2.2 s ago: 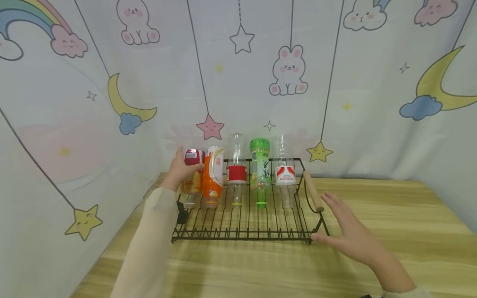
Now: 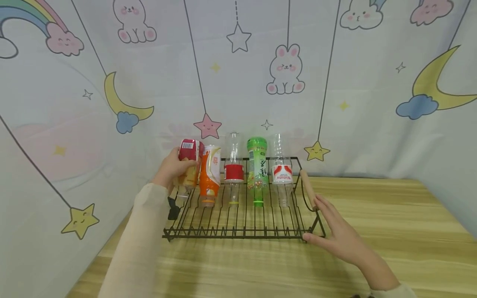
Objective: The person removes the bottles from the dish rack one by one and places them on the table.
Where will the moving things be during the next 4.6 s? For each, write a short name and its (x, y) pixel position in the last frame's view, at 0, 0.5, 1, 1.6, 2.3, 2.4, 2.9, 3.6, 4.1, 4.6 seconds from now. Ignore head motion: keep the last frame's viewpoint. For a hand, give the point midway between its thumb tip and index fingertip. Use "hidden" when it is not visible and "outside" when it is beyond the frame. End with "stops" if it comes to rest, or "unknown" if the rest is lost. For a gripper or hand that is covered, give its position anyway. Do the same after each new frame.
red and yellow tea bottle: (189, 164) (192, 161) (206, 156) (229, 161) (251, 173) (253, 176) (266, 197) (274, 212) (275, 213) (277, 203)
left hand: (188, 155) (191, 151) (207, 149) (232, 151) (255, 164) (260, 167) (276, 181) (282, 192) (284, 194) (282, 183)
right hand: (303, 212) (305, 208) (302, 197) (290, 189) (278, 186) (277, 186) (273, 195) (277, 206) (278, 205) (283, 197)

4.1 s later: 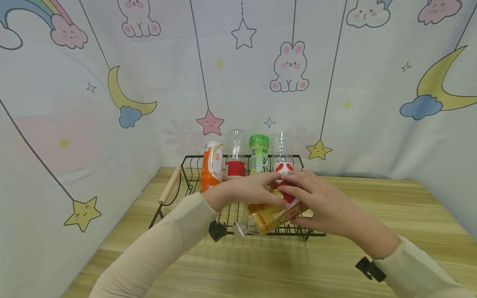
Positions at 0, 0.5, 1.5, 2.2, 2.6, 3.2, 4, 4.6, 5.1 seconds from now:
red and yellow tea bottle: (277, 210) (279, 201) (338, 149) (359, 145) (371, 151) (363, 169) (358, 178) stops
left hand: (286, 192) (284, 181) (236, 140) (212, 141) (208, 147) (205, 155) (208, 164) (211, 168) (212, 169)
right hand: (280, 203) (285, 195) (342, 157) (357, 155) (365, 160) (359, 175) (355, 184) stops

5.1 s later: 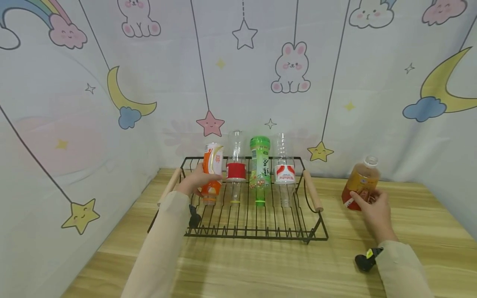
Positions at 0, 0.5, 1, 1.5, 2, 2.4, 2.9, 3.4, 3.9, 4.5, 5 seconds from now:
orange and white bottle: (212, 173) (211, 166) (207, 158) (219, 154) (240, 162) (259, 174) (272, 188) (276, 202) (279, 218) (280, 224) (281, 225)
left hand: (212, 171) (210, 166) (207, 157) (219, 155) (239, 162) (256, 174) (266, 191) (273, 206) (278, 217) (282, 221) (283, 222)

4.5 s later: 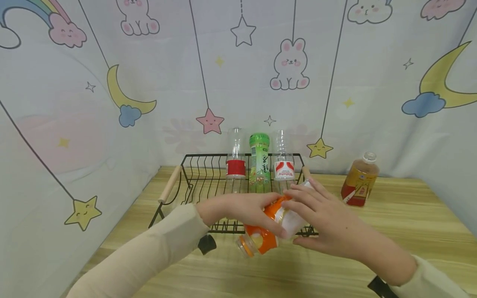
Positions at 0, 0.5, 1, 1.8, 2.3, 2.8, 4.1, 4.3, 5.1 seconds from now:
orange and white bottle: (279, 219) (279, 219) (284, 215) (313, 189) (344, 170) (373, 158) (421, 177) (419, 184) (410, 194)
left hand: (280, 217) (282, 217) (284, 209) (274, 179) (254, 158) (236, 143) (223, 148) (223, 149) (230, 161)
right hand: (281, 222) (283, 223) (286, 216) (316, 188) (350, 175) (385, 164) (418, 185) (417, 189) (409, 196)

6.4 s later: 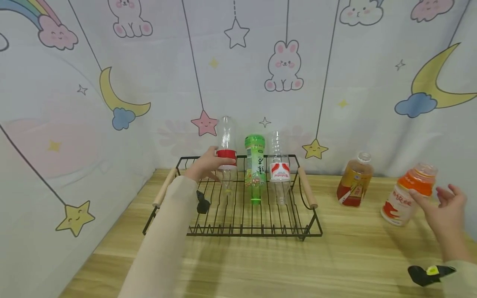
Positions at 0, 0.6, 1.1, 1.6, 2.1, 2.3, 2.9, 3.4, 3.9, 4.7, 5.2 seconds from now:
clear cola bottle with red label: (227, 156) (227, 147) (239, 156) (254, 173) (268, 199) (272, 208) (281, 235) (286, 244) (288, 246) (314, 223) (363, 204)
left hand: (223, 154) (225, 146) (236, 153) (252, 170) (265, 196) (268, 205) (277, 228) (282, 236) (283, 240) (275, 198) (258, 169)
right hand: (425, 188) (447, 159) (422, 145) (370, 162) (327, 190) (314, 198) (287, 226) (280, 243) (281, 244) (310, 221) (356, 205)

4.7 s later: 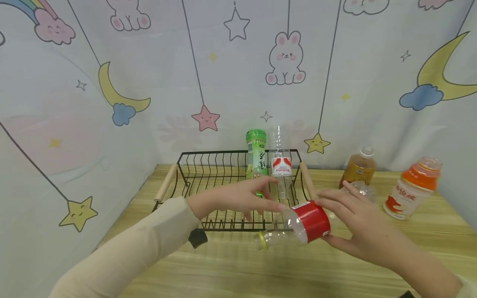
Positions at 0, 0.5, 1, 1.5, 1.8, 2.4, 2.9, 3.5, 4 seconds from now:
clear cola bottle with red label: (315, 219) (366, 200) (386, 196) (388, 193) (389, 193) (387, 198) stops
green tea bottle: (256, 160) (256, 160) (256, 160) (256, 160) (256, 160) (256, 160) (257, 161) (255, 159) (255, 147)
left hand: (276, 193) (259, 164) (248, 148) (245, 146) (247, 150) (248, 158) (250, 162) (251, 161) (251, 149)
right hand: (311, 217) (358, 201) (378, 199) (378, 198) (379, 198) (379, 200) (381, 202) (381, 199) (407, 191)

